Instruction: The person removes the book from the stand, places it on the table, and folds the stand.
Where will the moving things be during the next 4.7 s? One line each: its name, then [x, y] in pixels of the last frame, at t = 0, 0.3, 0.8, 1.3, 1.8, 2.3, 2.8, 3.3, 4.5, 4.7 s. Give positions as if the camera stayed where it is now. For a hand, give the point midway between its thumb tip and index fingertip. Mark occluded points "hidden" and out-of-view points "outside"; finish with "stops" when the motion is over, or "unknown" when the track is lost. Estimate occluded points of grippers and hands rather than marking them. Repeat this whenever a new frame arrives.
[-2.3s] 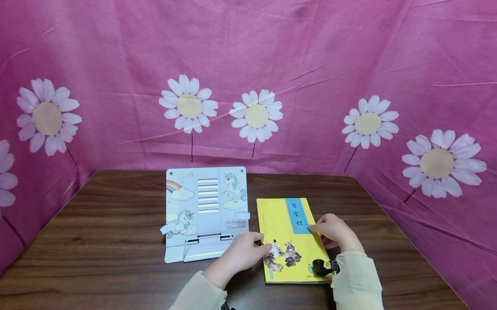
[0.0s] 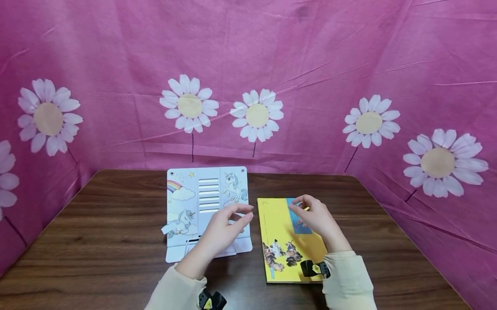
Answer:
left hand: [258, 214] [249, 209] [241, 205] [241, 208] [239, 208] [234, 206] [223, 201] [219, 199] [191, 200] [183, 198]
right hand: [296, 208] [293, 207] [292, 208] [290, 211] [288, 213] [285, 212] [279, 213] [273, 215] [262, 218] [261, 218]

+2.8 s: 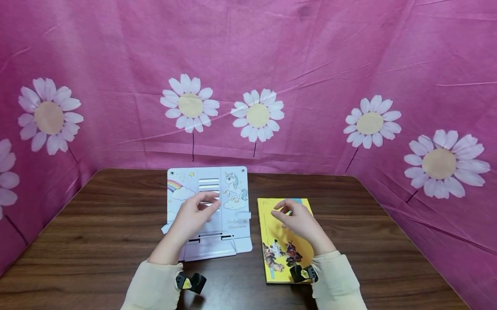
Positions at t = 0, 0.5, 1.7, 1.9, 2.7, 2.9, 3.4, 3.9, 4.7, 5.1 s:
left hand: [223, 201] [219, 199] [191, 200] [183, 198] [170, 196] [169, 197] [171, 201] stops
right hand: [279, 213] [273, 215] [262, 218] [261, 219] [257, 221] [257, 223] [247, 233] [237, 241] [236, 250] [238, 252]

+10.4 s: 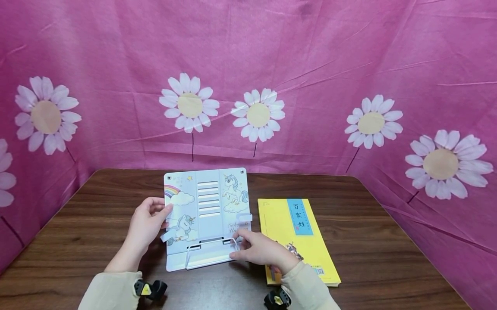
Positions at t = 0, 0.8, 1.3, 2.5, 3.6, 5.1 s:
left hand: [171, 206] [171, 205] [171, 206] [173, 206] [172, 220] [171, 210]
right hand: [235, 255] [236, 254] [237, 253] [238, 255] [245, 231] [239, 221]

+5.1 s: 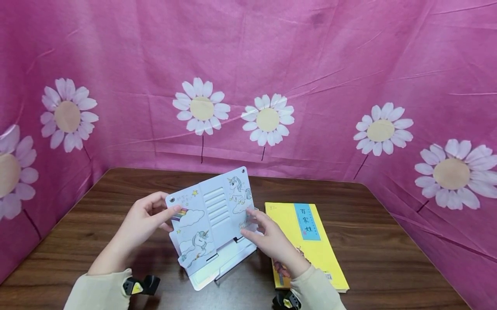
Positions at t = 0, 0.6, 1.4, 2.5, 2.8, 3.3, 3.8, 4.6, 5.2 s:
white unicorn book stand: [217, 226] [218, 227] [215, 227] [217, 227] [221, 227] [225, 228] [229, 230] [239, 229] [236, 231]
left hand: [183, 209] [182, 207] [180, 209] [192, 217] [198, 221] [209, 225] [222, 229] [244, 234] [233, 221]
right hand: [247, 222] [241, 253] [250, 247] [256, 234] [258, 233] [243, 227] [224, 231] [238, 227] [244, 224]

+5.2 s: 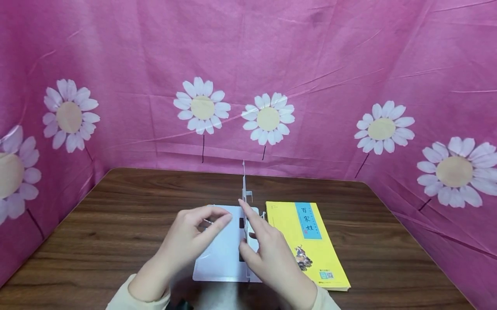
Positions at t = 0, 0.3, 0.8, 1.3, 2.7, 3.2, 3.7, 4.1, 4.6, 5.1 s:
left hand: [234, 219] [217, 211] [226, 226] [230, 239] [225, 249] [227, 253] [227, 255] [228, 255] [234, 250] [242, 250]
right hand: [245, 223] [247, 222] [256, 220] [257, 220] [258, 221] [250, 223] stops

